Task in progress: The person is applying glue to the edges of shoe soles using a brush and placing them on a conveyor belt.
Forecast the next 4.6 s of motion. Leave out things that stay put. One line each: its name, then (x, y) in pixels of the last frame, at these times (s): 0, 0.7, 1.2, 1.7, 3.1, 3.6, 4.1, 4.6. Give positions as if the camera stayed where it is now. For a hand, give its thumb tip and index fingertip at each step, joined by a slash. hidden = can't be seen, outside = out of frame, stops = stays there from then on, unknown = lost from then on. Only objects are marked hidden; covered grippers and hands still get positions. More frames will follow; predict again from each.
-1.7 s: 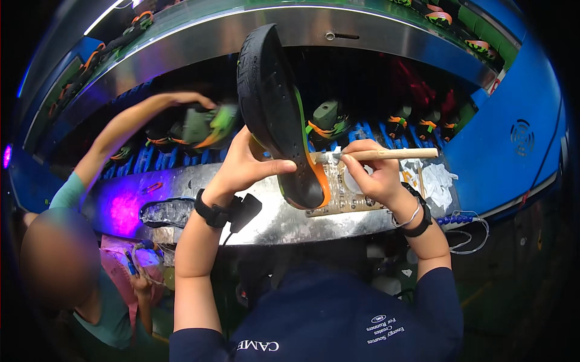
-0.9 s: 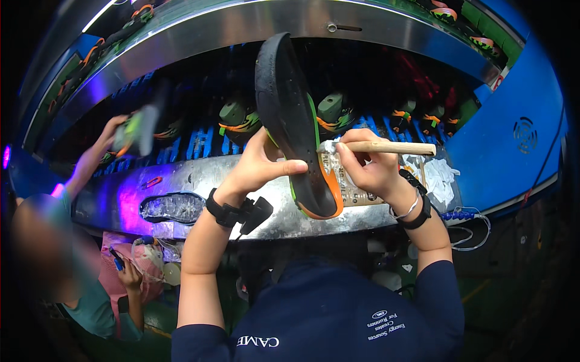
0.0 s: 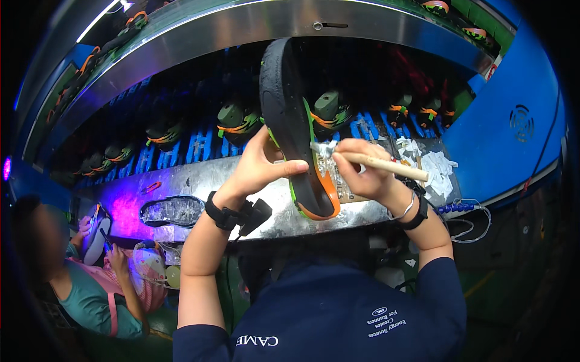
black shoe sole with orange and green trim: (294, 131) (290, 138) outside stops
wooden glue brush with white wrapped tip: (370, 161) (446, 182) (450, 201) (329, 181) (271, 175) (276, 198) (284, 178) (283, 170)
milk tea cup with red lid and straw: hidden hidden hidden hidden hidden (438, 158) (346, 199) (324, 207)
left hand: (306, 168)/(299, 126) (280, 119)/(308, 113) (369, 8)/(368, 13) (324, 194)/(337, 183) (278, 196)/(279, 173) (297, 240)/(286, 194) (310, 235)/(298, 202) (301, 231)/(287, 192)
right hand: (338, 156)/(340, 152) (433, 181)/(434, 177) (430, 196)/(433, 192) (352, 176)/(346, 150) unknown

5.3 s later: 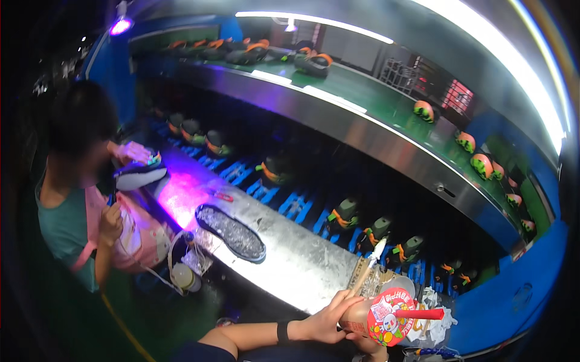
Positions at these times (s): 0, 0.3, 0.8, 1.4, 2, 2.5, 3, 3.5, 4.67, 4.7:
wooden glue brush with white wrapped tip: (364, 274) (353, 263) (358, 265) (358, 262) (359, 260) (356, 261) (360, 262) hidden (359, 262) (359, 262)
milk tea cup with red lid and straw: (378, 318) (369, 326) (385, 343) (375, 344) (370, 341) (361, 342) (363, 342) hidden (357, 343) (357, 343)
left hand: (352, 332)/(360, 296) (348, 316)/(351, 287) (352, 312)/(359, 286) (350, 305)/(358, 285) stops
right hand: (342, 330)/(359, 306) (356, 327)/(379, 298) (380, 335)/(406, 324) (368, 336)/(392, 327) (365, 333)/(391, 323) (358, 331)/(378, 325) (361, 331)/(379, 326) unknown

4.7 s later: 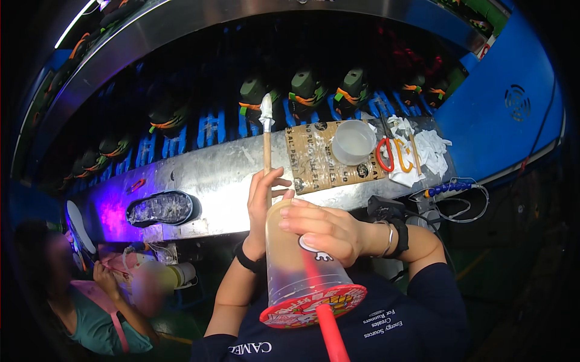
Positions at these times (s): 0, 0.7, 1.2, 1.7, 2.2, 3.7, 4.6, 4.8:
wooden glue brush with white wrapped tip: (267, 146) (267, 146) (272, 144) (294, 147) (275, 149) (293, 151) (318, 149) (311, 147)
milk tea cup with red lid and straw: (306, 263) (310, 264) (318, 256) (332, 186) (369, 169) (369, 179) (355, 192) (343, 197)
left hand: (291, 191)/(282, 169) (290, 191)/(282, 171) (295, 190)/(284, 167) (318, 212)/(305, 181) (299, 194)/(289, 170) (308, 188)/(305, 170) (338, 217)/(330, 176) (341, 225)/(333, 186)
right hand: (303, 251)/(306, 238) (303, 250)/(308, 238) (306, 244)/(315, 220) (303, 237)/(297, 210) (336, 201)/(329, 190) (344, 204)/(353, 177) (325, 225)/(329, 199) (321, 235)/(321, 204)

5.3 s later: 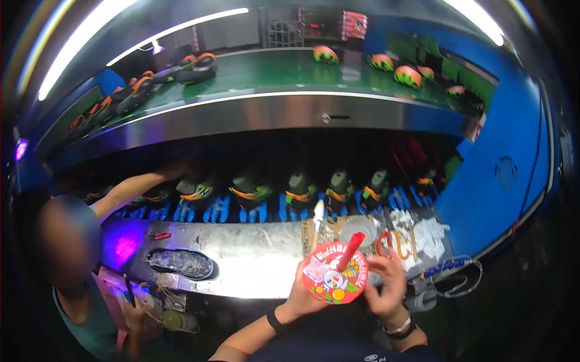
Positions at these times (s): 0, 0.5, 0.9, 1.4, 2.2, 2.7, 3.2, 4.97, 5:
wooden glue brush with white wrapped tip: (316, 234) (304, 225) (299, 225) (306, 231) (298, 230) (305, 230) (315, 241) (297, 238) (298, 236)
milk tea cup with red lid and straw: (333, 275) (331, 258) (325, 260) (330, 266) (321, 267) (324, 267) (341, 266) (329, 267) (329, 265)
left hand: (342, 297)/(333, 266) (336, 279)/(318, 251) (332, 285)/(315, 256) (334, 289)/(320, 256) (332, 290)/(319, 258) (338, 288)/(331, 259) (334, 288)/(324, 261) (325, 289)/(309, 260) (325, 289)/(309, 261)
right hand: (359, 291)/(386, 253) (374, 271)/(389, 211) (358, 274)/(358, 232) (338, 291)/(357, 239) (479, 194)/(454, 173) (330, 296)/(331, 264) (317, 301)/(321, 278) (307, 296)/(311, 268) (307, 296)/(311, 268)

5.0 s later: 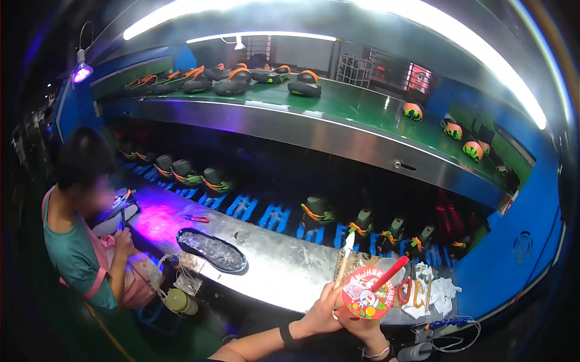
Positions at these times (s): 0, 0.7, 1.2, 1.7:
wooden glue brush with white wrapped tip: (343, 263) (325, 259) (324, 261) hidden
milk tea cup with red lid and straw: (364, 296) (372, 330) (378, 325) (376, 324)
left hand: (349, 319)/(347, 288) (324, 299)/(328, 283) (325, 297)/(328, 281) unknown
right hand: (335, 319)/(350, 294) (366, 323)/(392, 293) (374, 313)/(397, 294) (371, 311)/(395, 292)

